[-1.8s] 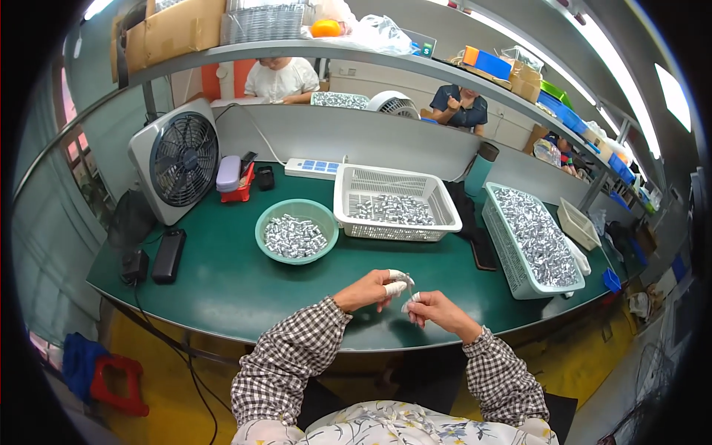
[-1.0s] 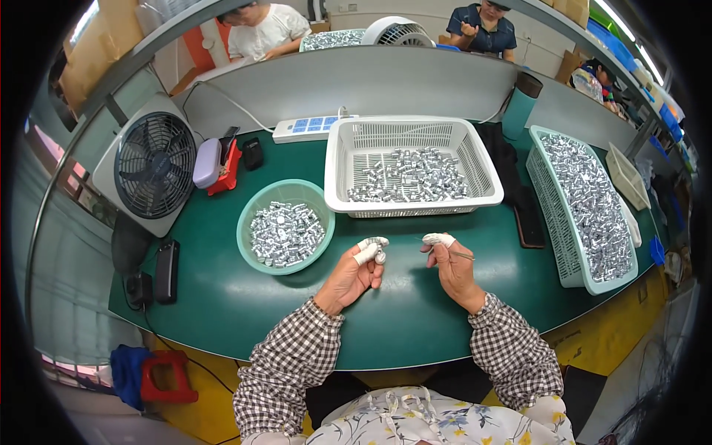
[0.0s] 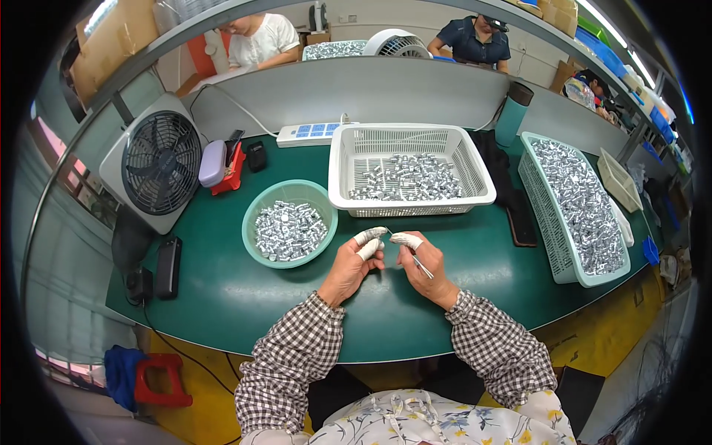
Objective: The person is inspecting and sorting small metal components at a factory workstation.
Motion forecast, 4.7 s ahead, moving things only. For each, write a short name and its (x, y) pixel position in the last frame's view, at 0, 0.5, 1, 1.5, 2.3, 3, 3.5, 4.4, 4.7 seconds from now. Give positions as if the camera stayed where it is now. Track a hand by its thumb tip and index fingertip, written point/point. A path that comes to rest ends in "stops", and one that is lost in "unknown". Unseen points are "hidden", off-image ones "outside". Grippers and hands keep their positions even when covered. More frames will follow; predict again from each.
thin metal hand tool: (414, 258) (417, 262) (419, 261) (417, 262) (417, 261) (408, 270) (390, 279) (392, 269) (382, 273)
left hand: (377, 243)/(384, 234) (374, 246)/(379, 236) (375, 245)/(379, 237) (377, 247)/(383, 239) (380, 249)/(385, 243) (373, 243)/(382, 242) (378, 246)/(392, 257) (369, 240)/(385, 246) (369, 242)/(384, 249)
right hand: (405, 247)/(398, 241) (404, 257)/(400, 251) (409, 252)/(400, 250) (405, 254)/(396, 251) (404, 254)/(398, 253) (395, 262)/(399, 262) (384, 277)/(395, 279) (381, 259)/(390, 267) (379, 271)/(388, 272)

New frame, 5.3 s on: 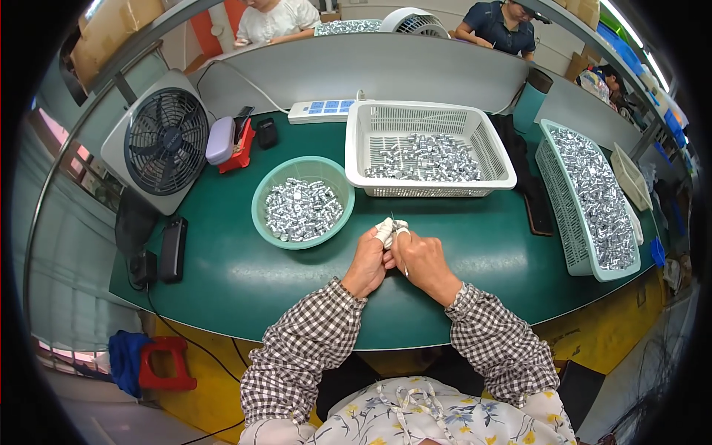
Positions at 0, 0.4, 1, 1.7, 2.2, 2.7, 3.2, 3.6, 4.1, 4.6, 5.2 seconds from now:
thin metal hand tool: (399, 248) (404, 248) (405, 254) (411, 254) (425, 239) (428, 223) (427, 236) (431, 221) (426, 230) (426, 226) (440, 205)
left hand: (388, 223)/(403, 229) (389, 222)/(404, 229) (387, 223)/(404, 231) (388, 221)/(399, 234) (383, 220)/(395, 228) (378, 219)/(391, 217) (382, 221)/(395, 218) (392, 227)/(401, 228) (394, 227)/(401, 231) (396, 227)/(403, 230) (378, 218)/(387, 220)
right hand: (394, 250)/(406, 253) (398, 247)/(410, 251) (396, 248)/(408, 253) (401, 241)/(411, 251) (410, 233)/(408, 232) (420, 222)/(411, 214) (413, 233)/(411, 231) (413, 236)/(415, 225) (416, 230)/(413, 229) (417, 227)/(415, 227) (429, 209)/(424, 218)

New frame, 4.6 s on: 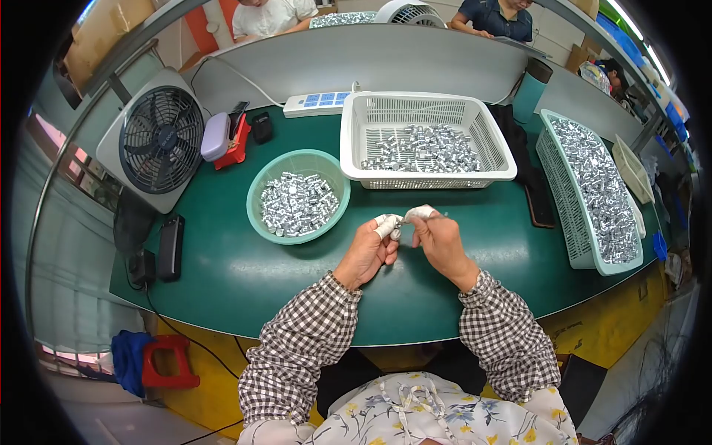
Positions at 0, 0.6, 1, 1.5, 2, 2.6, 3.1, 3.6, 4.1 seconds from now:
thin metal hand tool: (424, 219) (438, 197) (431, 197) (428, 197) (418, 228) (430, 203) (428, 195) stops
small silver metal component: (397, 226) (379, 215) (381, 216) (383, 218) (384, 220) (378, 222) hidden hidden hidden
left hand: (394, 220)/(401, 224) (375, 211)/(384, 213) (397, 239)/(390, 231) (387, 234)/(385, 229) (375, 218)/(386, 216) (373, 216)/(383, 221) (377, 224)/(371, 217) (383, 229)/(379, 223) (406, 169)/(396, 165)
right hand: (415, 220)/(413, 220) (427, 201)/(422, 211) (423, 199)/(418, 208) (420, 199)/(417, 209) (404, 227)/(406, 226) (410, 214)/(409, 220) (421, 194)/(420, 207) (414, 197)/(416, 207) (417, 201)/(418, 209)

